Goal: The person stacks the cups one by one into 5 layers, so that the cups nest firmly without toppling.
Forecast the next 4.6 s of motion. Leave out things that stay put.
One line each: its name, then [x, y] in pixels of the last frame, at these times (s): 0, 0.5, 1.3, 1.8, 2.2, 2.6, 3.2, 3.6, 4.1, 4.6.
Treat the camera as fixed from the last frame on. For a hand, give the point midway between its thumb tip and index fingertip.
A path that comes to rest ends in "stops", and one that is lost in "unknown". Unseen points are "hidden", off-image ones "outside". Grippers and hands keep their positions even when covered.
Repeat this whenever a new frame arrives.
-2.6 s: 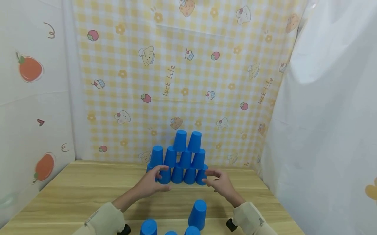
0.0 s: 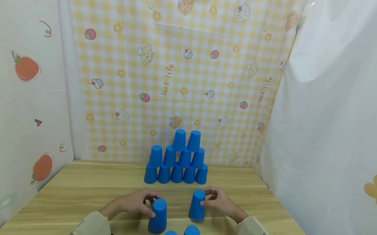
blue plastic cup: [158, 216] [163, 200] [161, 178] [164, 168] [164, 161] [163, 152] [163, 142] [164, 139] stops
blue plastic cup: [197, 206] [198, 196] [196, 187] [195, 182] [194, 181] [193, 179] [191, 174] [190, 169] [193, 158] [193, 145]
left hand: [157, 209] [162, 194] [158, 171] [160, 160] [159, 154] [158, 145] [158, 136] stops
right hand: [198, 199] [199, 189] [197, 180] [196, 175] [195, 174] [194, 172] [191, 168] [191, 162] [195, 150] [195, 137]

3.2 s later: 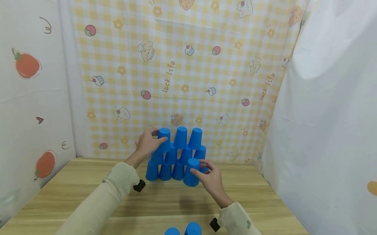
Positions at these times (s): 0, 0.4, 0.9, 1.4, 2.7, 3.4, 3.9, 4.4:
blue plastic cup: [192, 172] [191, 167] [194, 156] [194, 143] [193, 124] [192, 120] stops
left hand: [159, 134] [160, 130] [160, 129] [159, 131] [156, 139] [159, 152] [176, 184] [175, 218]
right hand: [193, 166] [193, 160] [196, 148] [197, 135] [194, 116] stops

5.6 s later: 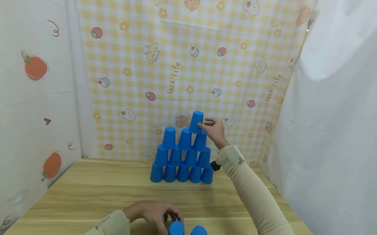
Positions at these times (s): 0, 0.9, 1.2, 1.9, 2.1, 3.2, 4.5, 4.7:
blue plastic cup: [176, 229] [181, 201] [180, 185] [179, 156] [179, 150] [178, 132] [178, 121] [179, 121]
left hand: [175, 232] [181, 193] [179, 179] [176, 148] [177, 143] [175, 124] [175, 114] [175, 113]
right hand: [201, 121] [201, 123] [202, 124] [203, 130] [203, 134] [202, 167] [199, 223] [198, 228]

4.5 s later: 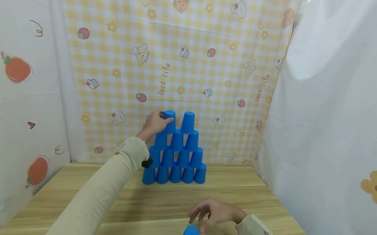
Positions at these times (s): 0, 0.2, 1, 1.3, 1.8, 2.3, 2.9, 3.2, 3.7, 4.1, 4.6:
blue plastic cup: [191, 231] [191, 231] [190, 231] [188, 226] [185, 205] [190, 169] [189, 137] [186, 115] [184, 103] [181, 103] [180, 102]
left hand: [166, 115] [165, 113] [162, 121] [161, 123] [160, 125] [160, 123] stops
right hand: [192, 223] [191, 228] outside [188, 225] [186, 197] [192, 162] [191, 130] [188, 108] [184, 96] stops

